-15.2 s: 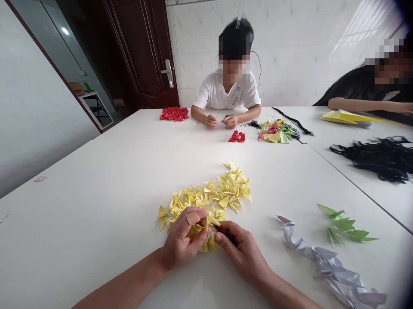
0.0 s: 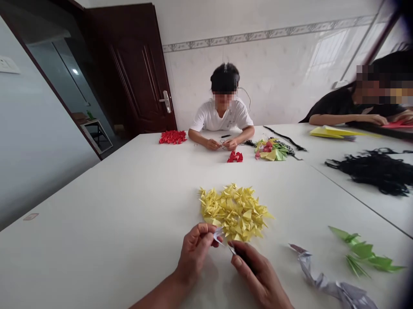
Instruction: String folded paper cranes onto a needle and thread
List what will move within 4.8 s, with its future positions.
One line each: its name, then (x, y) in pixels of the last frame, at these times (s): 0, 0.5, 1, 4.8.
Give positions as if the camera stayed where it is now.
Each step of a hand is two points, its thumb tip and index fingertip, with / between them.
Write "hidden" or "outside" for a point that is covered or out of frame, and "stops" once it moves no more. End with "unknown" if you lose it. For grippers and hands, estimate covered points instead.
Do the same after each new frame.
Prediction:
black tweezers: (237, 254) (239, 258) (239, 259) (246, 257)
lavender paper crane: (219, 235) (219, 242) (224, 243) (230, 254)
left hand: (214, 234)/(217, 234) (216, 237)/(219, 234) (219, 237)/(220, 236) (229, 255)/(224, 231)

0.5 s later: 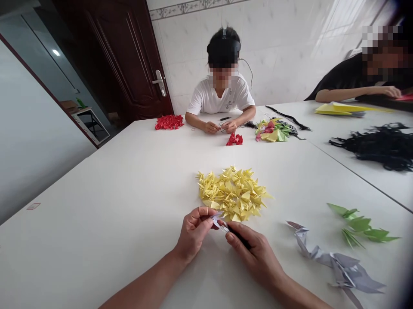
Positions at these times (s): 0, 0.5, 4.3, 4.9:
black tweezers: (236, 235) (236, 236) (243, 234) (244, 229)
lavender paper crane: (217, 221) (221, 222) (227, 232) (226, 233)
left hand: (213, 218)/(216, 215) (217, 217)/(218, 216) (227, 233)/(222, 211) (219, 219)/(218, 207)
right hand: (228, 233)/(221, 227) (228, 234)/(220, 231) (226, 230)/(224, 230) (231, 227)/(231, 232)

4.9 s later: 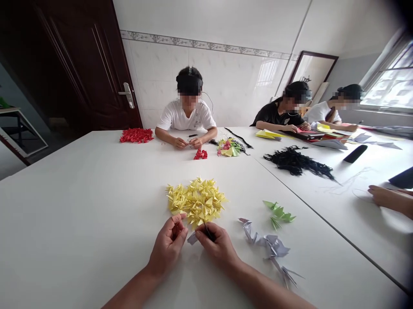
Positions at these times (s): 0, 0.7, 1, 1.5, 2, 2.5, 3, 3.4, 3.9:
black tweezers: (208, 232) (243, 178) (251, 194) (248, 211) (246, 214) (204, 219) (205, 226) (203, 228) (197, 234)
lavender paper crane: (193, 238) (235, 186) (231, 185) stops
lavender paper crane: (247, 227) (247, 227) (247, 227) (247, 229) (250, 229) (192, 232) (190, 233) (190, 234) (182, 224)
left hand: (187, 227)/(187, 217) (188, 229)/(190, 224) (189, 228)/(190, 225) (188, 230)/(190, 226) (188, 232)/(191, 229) (188, 232)/(192, 222) (190, 230)/(192, 225) (191, 230)/(193, 227) (183, 220)/(185, 221)
right hand: (197, 232)/(198, 238) (235, 179)/(235, 181) (244, 198)/(245, 202) (241, 217)/(245, 223) (243, 217)/(245, 223) (186, 218)/(193, 226) (190, 226)/(193, 218) (189, 230)/(192, 217) (196, 223)/(189, 223)

